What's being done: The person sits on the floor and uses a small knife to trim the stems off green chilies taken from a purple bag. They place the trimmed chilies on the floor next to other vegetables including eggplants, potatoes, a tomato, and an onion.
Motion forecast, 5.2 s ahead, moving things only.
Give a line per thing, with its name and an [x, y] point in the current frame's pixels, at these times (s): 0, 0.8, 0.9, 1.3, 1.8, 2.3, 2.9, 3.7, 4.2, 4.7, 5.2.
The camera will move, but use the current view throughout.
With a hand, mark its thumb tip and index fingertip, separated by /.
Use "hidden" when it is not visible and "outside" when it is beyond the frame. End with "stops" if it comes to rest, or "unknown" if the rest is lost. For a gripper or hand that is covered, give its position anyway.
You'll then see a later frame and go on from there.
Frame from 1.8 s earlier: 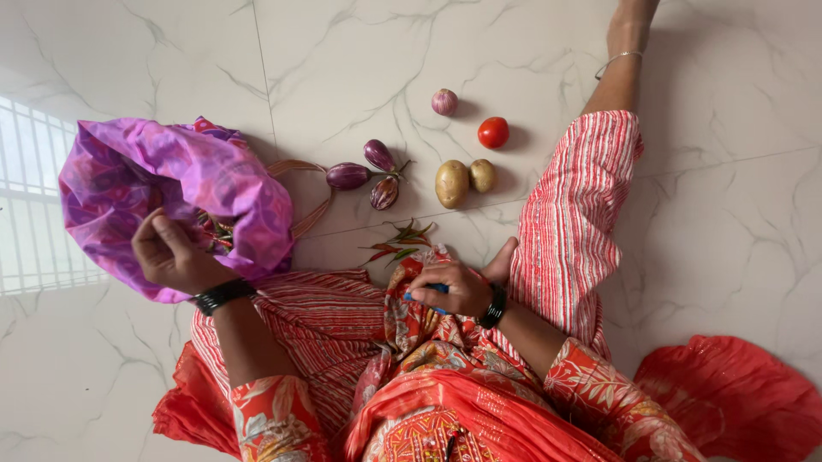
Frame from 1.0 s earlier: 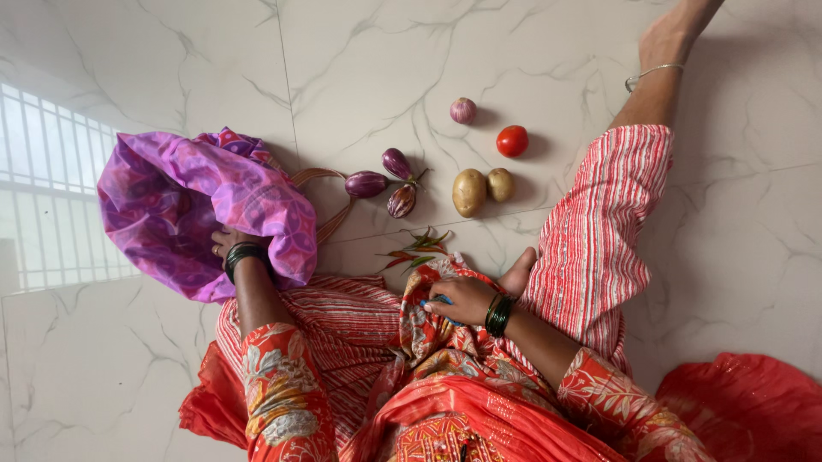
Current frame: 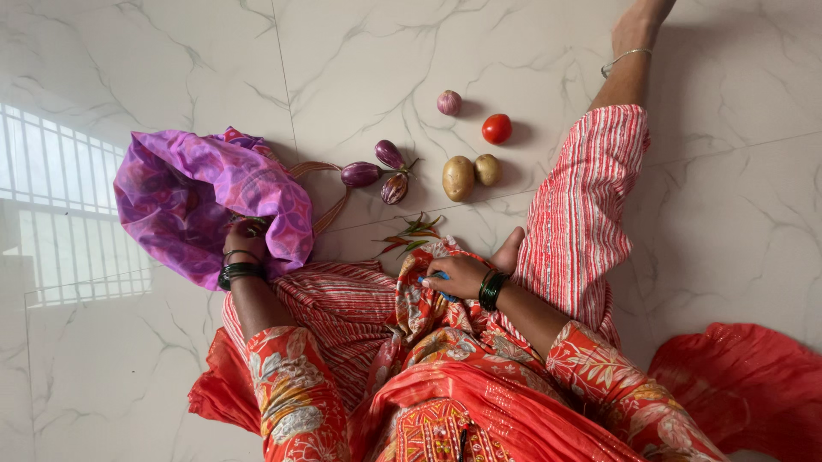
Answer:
small blue cloth: [441, 284] [443, 275] [440, 276] [448, 257] [431, 248] [438, 238] [433, 244] [434, 236] [432, 232] [432, 261] [414, 265]
small brownish potato: hidden hidden hidden [251, 222] [421, 254] hidden hidden hidden hidden [432, 272] hidden
left hand: [265, 229]/[253, 221] [263, 240]/[239, 238] [266, 236]/[239, 234] [252, 223]/[240, 221] [425, 250]/[423, 239] [438, 252]/[438, 242] [430, 246]/[434, 233] [429, 241]/[426, 228] [424, 234]/[431, 229] [426, 281]/[434, 269] [406, 263]/[413, 254]
right hand: [427, 284]/[432, 278] [429, 277]/[434, 270] [427, 276]/[432, 271] [443, 242]/[434, 245] [438, 251]/[433, 233] [453, 234]/[440, 237] [440, 246]/[433, 229] [442, 235]/[439, 221] [433, 241]/[428, 218] [449, 271]/[434, 256] [427, 274]/[418, 254]

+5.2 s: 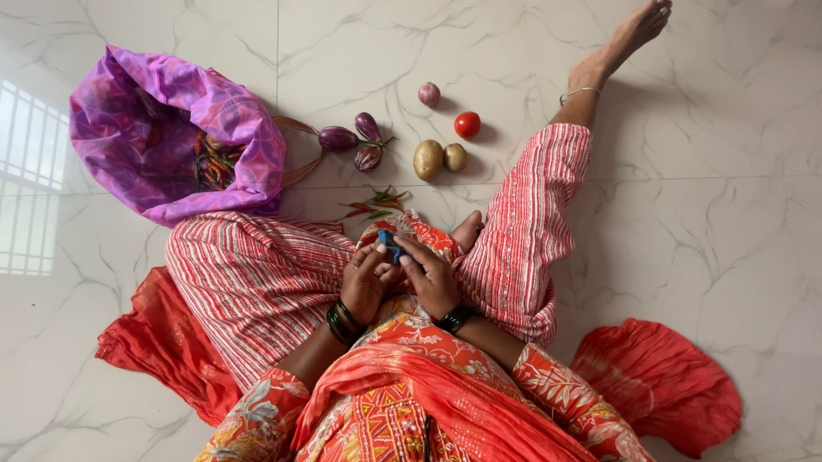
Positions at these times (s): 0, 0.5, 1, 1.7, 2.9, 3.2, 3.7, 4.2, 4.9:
left hand: [379, 249]/[385, 243] [389, 255]/[397, 250] [375, 242]/[383, 235] [392, 252]/[397, 248] [375, 244]/[370, 236] [396, 263]/[394, 249] [387, 251]/[385, 241] [394, 251]/[398, 247] [382, 245]/[382, 241]
right hand: [403, 258]/[396, 238] [402, 256]/[395, 236] [398, 251]/[395, 231] [406, 241]/[400, 231] [398, 255]/[392, 242] [403, 250]/[395, 239] stops

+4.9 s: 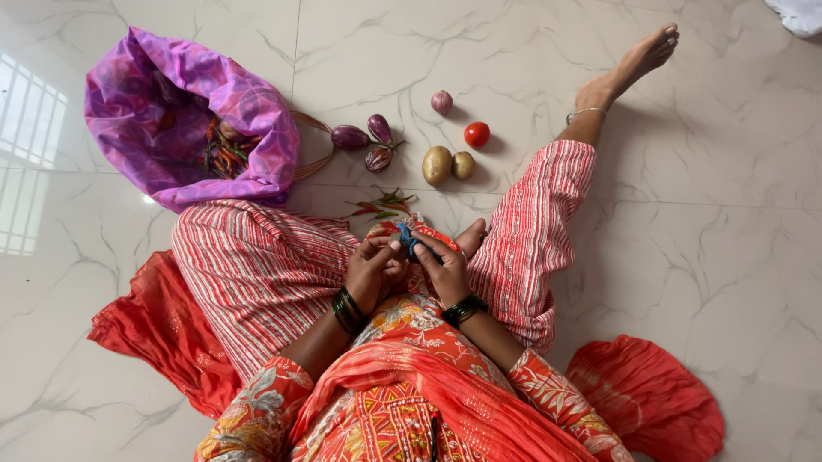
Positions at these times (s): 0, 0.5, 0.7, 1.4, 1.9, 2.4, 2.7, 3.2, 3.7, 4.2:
small brownish potato: [396, 243] hidden hidden hidden [391, 243] [399, 256] [397, 252] [393, 249] [400, 260] [395, 254]
left hand: [393, 244]/[392, 240] [396, 252]/[403, 244] [398, 255]/[399, 248] [394, 249]/[397, 243] [389, 245]/[385, 234] [407, 261]/[405, 250] [399, 254]/[397, 247] [389, 247]/[389, 239] [407, 266]/[406, 251] [399, 257]/[394, 243]

